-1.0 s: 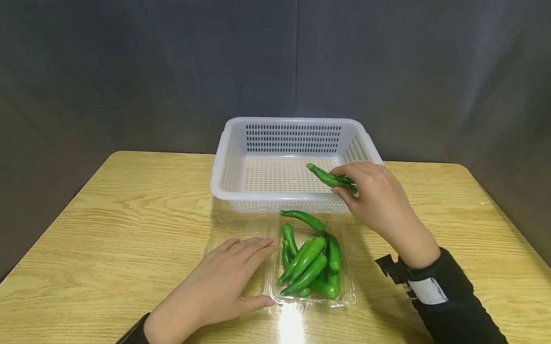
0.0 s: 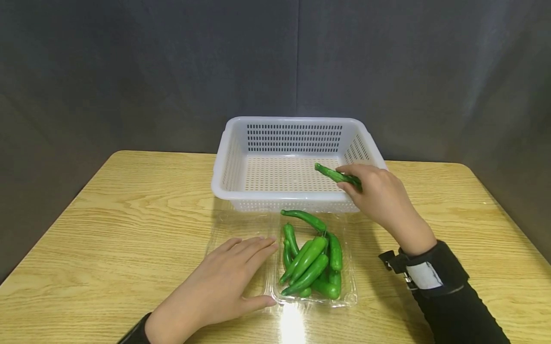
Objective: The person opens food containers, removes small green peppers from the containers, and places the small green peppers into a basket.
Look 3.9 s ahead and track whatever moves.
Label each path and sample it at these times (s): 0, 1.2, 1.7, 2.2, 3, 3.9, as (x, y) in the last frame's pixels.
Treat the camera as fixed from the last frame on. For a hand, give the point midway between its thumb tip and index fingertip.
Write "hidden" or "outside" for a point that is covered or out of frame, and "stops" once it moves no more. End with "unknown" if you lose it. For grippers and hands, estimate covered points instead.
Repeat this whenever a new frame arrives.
bunch of slender green peppers: (339, 177) hidden hidden hidden (358, 190) (358, 190)
right hand: (337, 179) (336, 181) (338, 177) (336, 176) (311, 206) (301, 244)

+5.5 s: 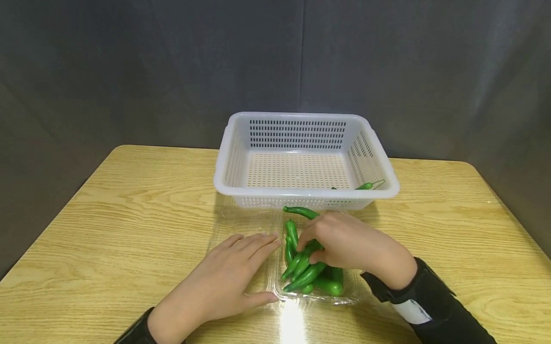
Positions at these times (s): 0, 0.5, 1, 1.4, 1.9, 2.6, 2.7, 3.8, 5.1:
bunch of two green peppers: (308, 266) (308, 267) (308, 266) (308, 266) (308, 265) (309, 263) (309, 263) (312, 246) (319, 187)
right hand: (306, 252) (308, 254) (307, 252) (307, 255) (308, 260) (316, 255) (316, 255) (317, 240) (324, 186)

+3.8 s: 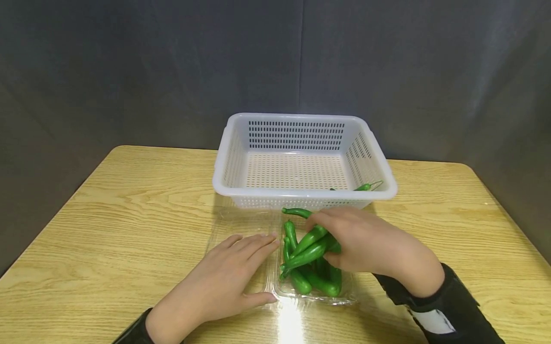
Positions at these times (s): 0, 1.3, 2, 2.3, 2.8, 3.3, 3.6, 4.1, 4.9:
bunch of two green peppers: (310, 247) (317, 188) (336, 178) (343, 179) (346, 180) (326, 185) stops
right hand: (316, 240) (323, 187) (335, 177) (340, 174) (343, 175) (344, 175) (344, 175) (341, 174) (329, 182)

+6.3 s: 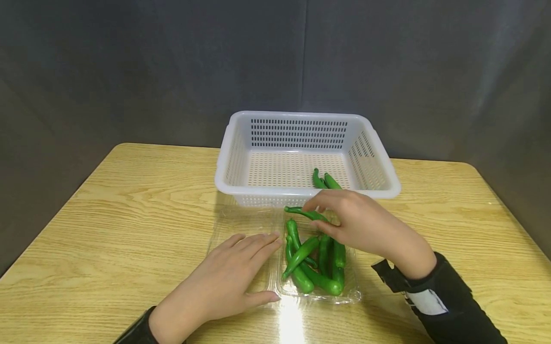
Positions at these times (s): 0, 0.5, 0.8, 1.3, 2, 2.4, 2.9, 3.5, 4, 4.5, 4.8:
tapered green pepper: (302, 254) (302, 254) (302, 254) (302, 253) (302, 254) (302, 253) (299, 240) (291, 230) (288, 215) (293, 198) (296, 192)
right hand: (308, 216) (304, 233) (304, 239) (306, 247) (305, 251) (306, 248) (304, 240) (297, 229) (296, 215) (300, 197) (304, 191)

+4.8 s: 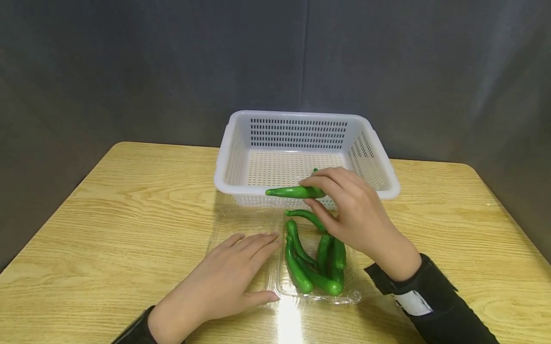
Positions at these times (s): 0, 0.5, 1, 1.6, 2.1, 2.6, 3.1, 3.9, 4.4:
tapered green pepper: (296, 192) (312, 176) (322, 172) (331, 172) (335, 172) (337, 177) (336, 180) hidden hidden
right hand: (304, 191) (316, 178) (326, 173) (335, 173) (339, 174) (341, 177) (343, 178) (342, 174) (335, 175)

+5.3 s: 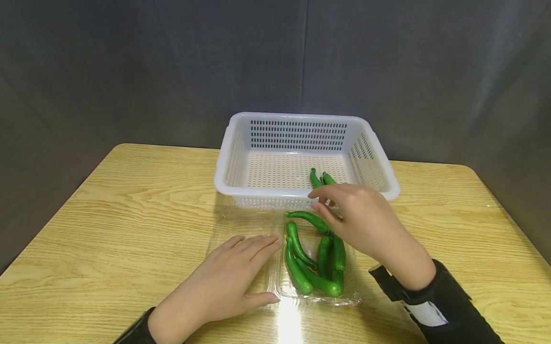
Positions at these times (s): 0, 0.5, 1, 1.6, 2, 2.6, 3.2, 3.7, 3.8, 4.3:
curved green pepper: (310, 218) (310, 218) (309, 217) (309, 217) (309, 217) (306, 227) (308, 238) stops
right hand: (311, 201) (308, 217) (307, 217) (306, 217) (305, 218) (300, 225) (312, 234) stops

